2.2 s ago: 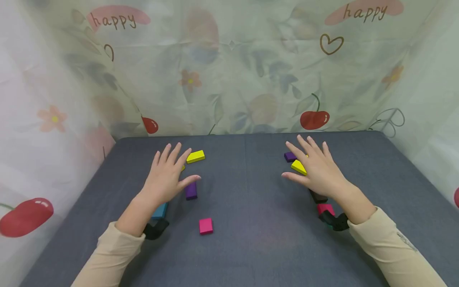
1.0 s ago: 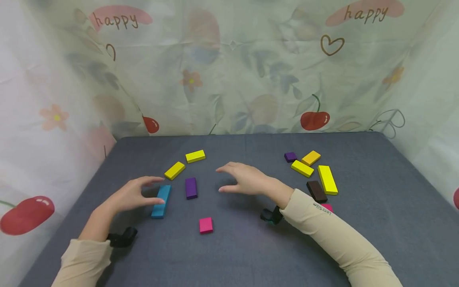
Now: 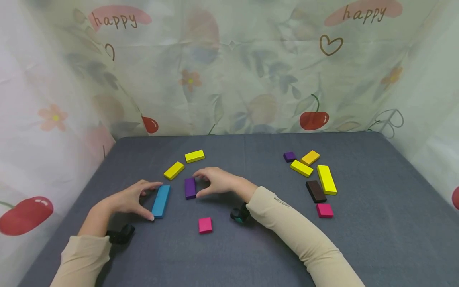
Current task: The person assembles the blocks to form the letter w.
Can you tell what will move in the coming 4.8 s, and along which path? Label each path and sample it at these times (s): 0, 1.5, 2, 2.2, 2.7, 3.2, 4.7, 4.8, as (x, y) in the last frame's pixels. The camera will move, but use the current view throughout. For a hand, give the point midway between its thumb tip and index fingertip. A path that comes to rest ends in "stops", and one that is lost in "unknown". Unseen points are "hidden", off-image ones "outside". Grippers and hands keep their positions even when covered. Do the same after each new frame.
long blue block: (161, 202) (169, 195) (186, 191) (193, 191) (201, 191) stops
purple rectangular block: (190, 188) (193, 184) (199, 178) (201, 176) (206, 173) (208, 171) (199, 170) (199, 170)
left hand: (162, 197) (170, 191) (188, 189) (194, 189) (201, 189) (203, 190) (200, 193) (200, 193)
right hand: (197, 184) (197, 183) (202, 176) (204, 176) (209, 173) (211, 170) (201, 168) (201, 168)

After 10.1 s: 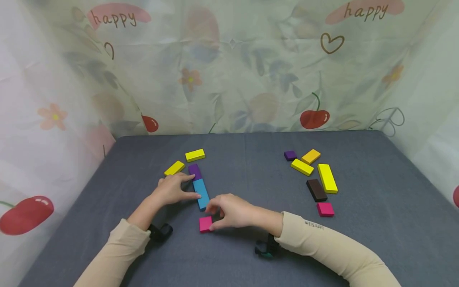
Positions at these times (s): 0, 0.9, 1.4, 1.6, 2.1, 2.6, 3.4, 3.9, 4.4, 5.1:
pink square block: (206, 225) (206, 225) (206, 225) (206, 225) (210, 220) (217, 213) stops
right hand: (210, 218) (212, 222) (212, 222) (211, 222) (216, 217) (223, 210) stops

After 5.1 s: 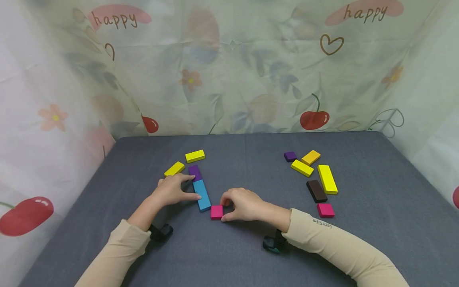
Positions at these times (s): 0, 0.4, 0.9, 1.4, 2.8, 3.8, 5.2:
yellow rectangular block: (174, 169) (174, 169) (174, 169) (174, 169) (174, 169) (174, 169) (187, 160)
right hand: (222, 211) (223, 204) (217, 186) (207, 171) (180, 163) (180, 166) (195, 157)

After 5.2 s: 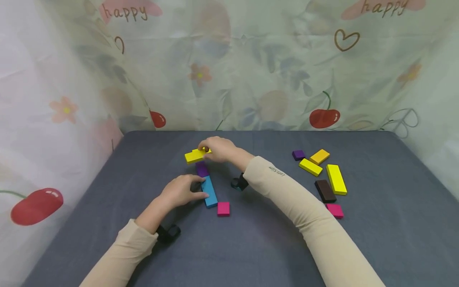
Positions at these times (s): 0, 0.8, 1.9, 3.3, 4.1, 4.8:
yellow rectangular block: (195, 156) (229, 176) (238, 198) stops
right hand: (202, 154) (235, 173) (241, 191) (240, 197) stops

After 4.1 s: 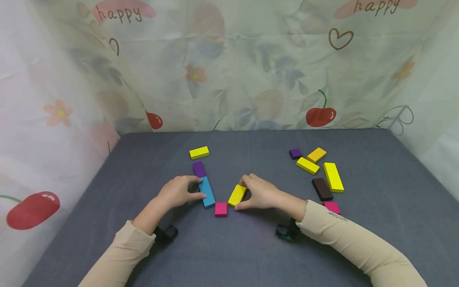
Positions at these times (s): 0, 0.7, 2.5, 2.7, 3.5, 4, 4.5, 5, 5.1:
right hand: (238, 195) (236, 194) (235, 194) (236, 193) (233, 172) (224, 157) (212, 151) (207, 149) (206, 149)

